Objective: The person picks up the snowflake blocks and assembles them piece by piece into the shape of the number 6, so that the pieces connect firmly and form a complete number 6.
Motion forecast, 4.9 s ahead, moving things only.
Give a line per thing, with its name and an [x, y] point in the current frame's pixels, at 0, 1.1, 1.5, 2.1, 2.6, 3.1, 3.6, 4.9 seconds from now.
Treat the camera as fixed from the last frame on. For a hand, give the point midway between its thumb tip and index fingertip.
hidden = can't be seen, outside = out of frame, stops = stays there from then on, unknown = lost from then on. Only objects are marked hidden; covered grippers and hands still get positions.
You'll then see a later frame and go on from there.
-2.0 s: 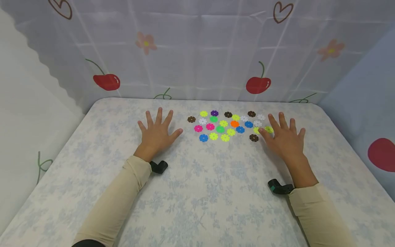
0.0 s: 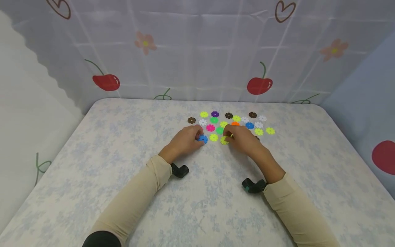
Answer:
blue snowflake block: [204, 139] [207, 143] [205, 147] [203, 146] [203, 146] [202, 147] stops
yellow snowflake block: [225, 140] [212, 139] [210, 142] [209, 141] [208, 141] [209, 142] [209, 144] [208, 146]
yellow snowflake block: [214, 137] hidden hidden [216, 140] [221, 143] [216, 143] stops
right hand: [226, 139] [214, 142] [212, 144] [219, 142] [223, 143] [221, 142] stops

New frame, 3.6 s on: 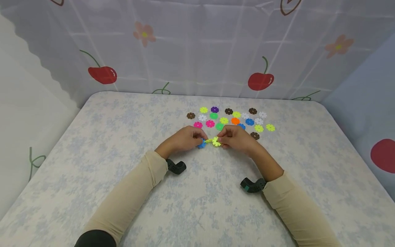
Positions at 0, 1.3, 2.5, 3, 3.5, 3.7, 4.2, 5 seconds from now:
brown snowflake block: [255, 136] [255, 136] [255, 135] [238, 136] [221, 138] [220, 139] stops
right hand: [220, 139] [218, 139] [255, 137] [242, 135] [227, 139] [225, 139] [225, 140] [223, 142]

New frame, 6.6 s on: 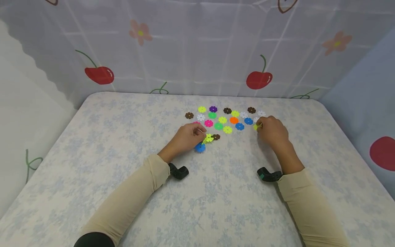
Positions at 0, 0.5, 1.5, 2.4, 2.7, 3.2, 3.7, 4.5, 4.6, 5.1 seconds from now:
yellow snowflake block: [257, 127] [248, 133] [222, 138] [221, 139] [221, 139] [221, 139] [221, 138] [218, 135] stops
yellow snowflake block: [228, 130] [228, 130] [228, 130] [228, 130] [228, 130] [228, 130] [231, 131] [227, 137] [226, 137] [223, 136]
right hand: [259, 128] [249, 130] [226, 137] [225, 138] [224, 139] [230, 130] [233, 132] [231, 138] stops

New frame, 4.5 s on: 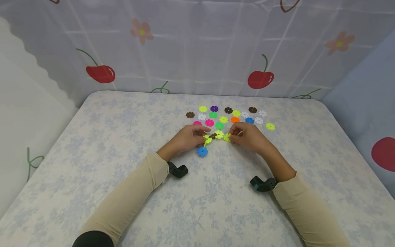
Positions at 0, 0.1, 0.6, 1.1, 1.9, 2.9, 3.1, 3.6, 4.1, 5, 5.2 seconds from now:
yellow snowflake block: [270, 126] [270, 126] [270, 126] [270, 126] [270, 126] [270, 126] [270, 126] [269, 126] [245, 133] [231, 137] [229, 137]
right hand: [231, 138] [231, 137] [230, 137] [229, 135] [228, 137] [231, 137] [247, 128] [273, 126] [250, 132] [236, 137] [235, 136]

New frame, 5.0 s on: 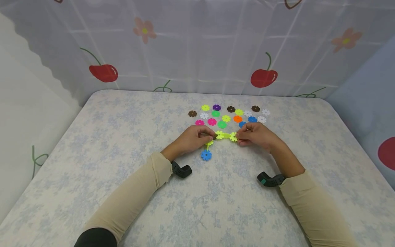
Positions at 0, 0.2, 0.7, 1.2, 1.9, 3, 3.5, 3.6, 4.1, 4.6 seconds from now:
blue snowflake block: [206, 155] [206, 155] [206, 156] [205, 156] [201, 158] [205, 164] [206, 164] [206, 164] [208, 165] [214, 169]
yellow snowflake block: [207, 148] [207, 148] [206, 148] [206, 148] [202, 150] [204, 155] [204, 155] [204, 155] [205, 157] [210, 161]
yellow snowflake block: [210, 143] [210, 143] [209, 143] [209, 143] [203, 144] [202, 149] [202, 149] [202, 149] [202, 150] [206, 155]
brown snowflake block: [215, 137] [214, 137] [213, 137] [213, 137] [209, 139] [206, 143] [206, 144] [206, 144] [206, 145] [208, 148]
yellow snowflake block: [220, 135] [219, 134] [218, 135] [218, 135] [214, 136] [211, 138] [211, 139] [211, 139] [210, 140] [212, 142]
yellow snowflake block: [226, 136] [226, 135] [224, 135] [225, 136] [221, 137] [217, 137] stops
yellow snowflake block: [233, 137] [232, 137] [231, 137] [230, 136] [227, 138] [223, 136] stops
blue snowflake block: [242, 124] [242, 124] [242, 124] [242, 124] [243, 126] [231, 139] stops
right hand: [239, 136] [237, 135] [235, 136] [235, 135] [246, 128] [236, 140] [234, 141] [234, 141] [232, 141] [246, 127]

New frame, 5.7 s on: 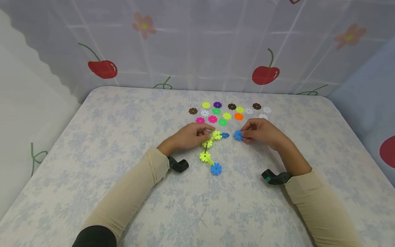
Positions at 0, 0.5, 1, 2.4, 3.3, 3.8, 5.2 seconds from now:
brown snowflake block: [206, 150] [205, 150] [205, 150] [201, 152] [202, 154] stops
yellow snowflake block: [207, 143] [207, 144] [206, 145] [201, 145] [203, 147] [200, 148] [200, 149]
yellow snowflake block: [212, 139] [212, 140] [211, 140] [206, 141] stops
yellow snowflake block: [217, 135] [217, 136] [216, 137] [211, 138] [211, 137] [209, 138] [208, 139]
blue snowflake block: [225, 135] [225, 136] [223, 136] [219, 137] [218, 136] [216, 137] [214, 136]
blue snowflake block: [238, 135] [232, 136] [230, 137] [226, 138] [225, 137] [222, 137] [220, 136]
white snowflake block: [263, 116] [263, 116] [263, 116] [263, 116] [263, 116] [262, 122] [228, 138]
right hand: [243, 134] [237, 135] [235, 137] [229, 138] [241, 126] [266, 124] [234, 141]

